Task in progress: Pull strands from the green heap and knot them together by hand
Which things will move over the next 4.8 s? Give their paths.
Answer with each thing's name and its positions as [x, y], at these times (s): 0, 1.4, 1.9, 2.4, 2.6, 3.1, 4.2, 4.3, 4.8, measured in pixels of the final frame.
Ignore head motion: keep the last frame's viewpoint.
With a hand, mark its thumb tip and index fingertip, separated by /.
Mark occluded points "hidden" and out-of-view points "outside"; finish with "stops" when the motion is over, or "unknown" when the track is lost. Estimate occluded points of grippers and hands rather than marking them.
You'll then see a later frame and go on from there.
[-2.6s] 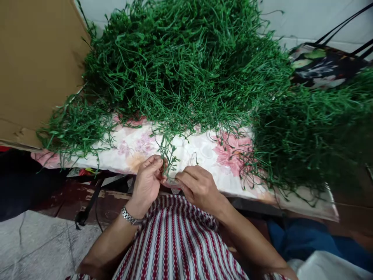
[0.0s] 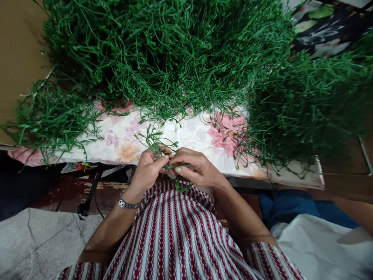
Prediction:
small bunch of green strands: [163, 156] [174, 151] [179, 149] [182, 152] [182, 152] [172, 144] [182, 148] [179, 148] [186, 157]
left hand: [170, 156]/[170, 152] [178, 161]/[171, 159] [177, 163]/[172, 167] [178, 170]/[169, 172] [178, 168]/[170, 171] [178, 155]/[174, 159] [168, 162]/[162, 169] [167, 160]/[163, 167] [171, 165]/[173, 171]
right hand: [177, 168]/[170, 166] [180, 162]/[177, 162] [180, 161]/[176, 159] [181, 168]/[185, 175] [183, 165]/[183, 171] [173, 162]/[172, 162] [197, 166]/[200, 169] [213, 153]/[211, 159] [197, 154]/[190, 150]

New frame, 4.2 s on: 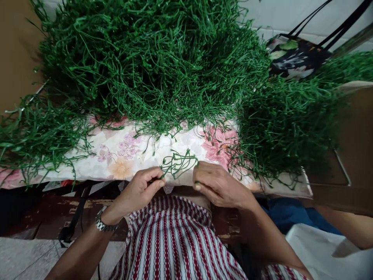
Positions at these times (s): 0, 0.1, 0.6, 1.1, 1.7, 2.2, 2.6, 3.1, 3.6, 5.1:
small bunch of green strands: [177, 165] [174, 164] [180, 175] [180, 176] [176, 176] [175, 178] [173, 186] [172, 178] [173, 178] [176, 175]
left hand: [162, 180]/[157, 188] [162, 178]/[157, 186] [165, 182]/[168, 189] [174, 177]/[177, 176] [171, 179]/[173, 182] [170, 179]/[171, 183] [172, 185]/[171, 191] [172, 176]/[170, 179] [169, 175]/[170, 179] [168, 177]/[172, 172]
right hand: [192, 184]/[195, 187] [207, 170]/[205, 175] [191, 172]/[184, 167] [183, 180]/[183, 176] [177, 183]/[179, 178] [177, 182]/[176, 177] [177, 183]/[179, 185] [177, 173]/[177, 174] [174, 177]/[175, 180] [173, 179]/[172, 171]

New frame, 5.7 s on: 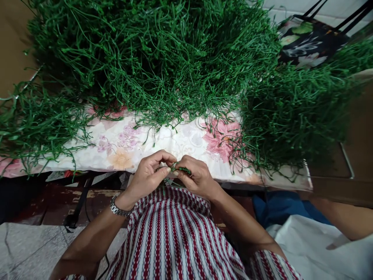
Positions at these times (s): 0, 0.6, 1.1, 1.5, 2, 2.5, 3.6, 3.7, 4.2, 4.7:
small bunch of green strands: [178, 169] [176, 166] [177, 169] [175, 168] [174, 172] [175, 171] outside hidden hidden hidden
thin green strand: hidden hidden hidden hidden hidden hidden [159, 182] [160, 182] [176, 167] [172, 165]
left hand: [170, 168]/[174, 165] [167, 166]/[169, 168] [163, 168]/[170, 170] [165, 168]/[167, 170] [165, 169]/[168, 172] [169, 170]/[171, 170] [163, 167]/[162, 167] [165, 167]/[163, 167] [178, 162]/[178, 161] [178, 157]/[176, 159]
right hand: [176, 171]/[175, 174] [172, 172]/[169, 163] [175, 171]/[173, 171] [171, 172]/[170, 165] [171, 173]/[172, 173] [173, 173]/[176, 174] outside [361, 109]/outside [276, 144]/[266, 135] [181, 164]/[177, 165]

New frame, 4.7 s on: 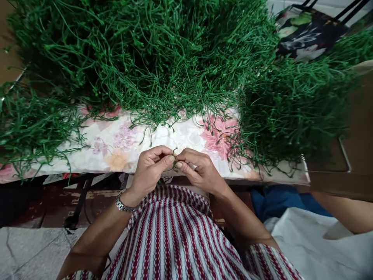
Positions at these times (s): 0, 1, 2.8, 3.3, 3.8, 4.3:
thin green strand: [169, 165] [163, 168] hidden hidden [5, 126] hidden
right hand: [178, 163]/[174, 164] [170, 166]/[168, 168] unknown

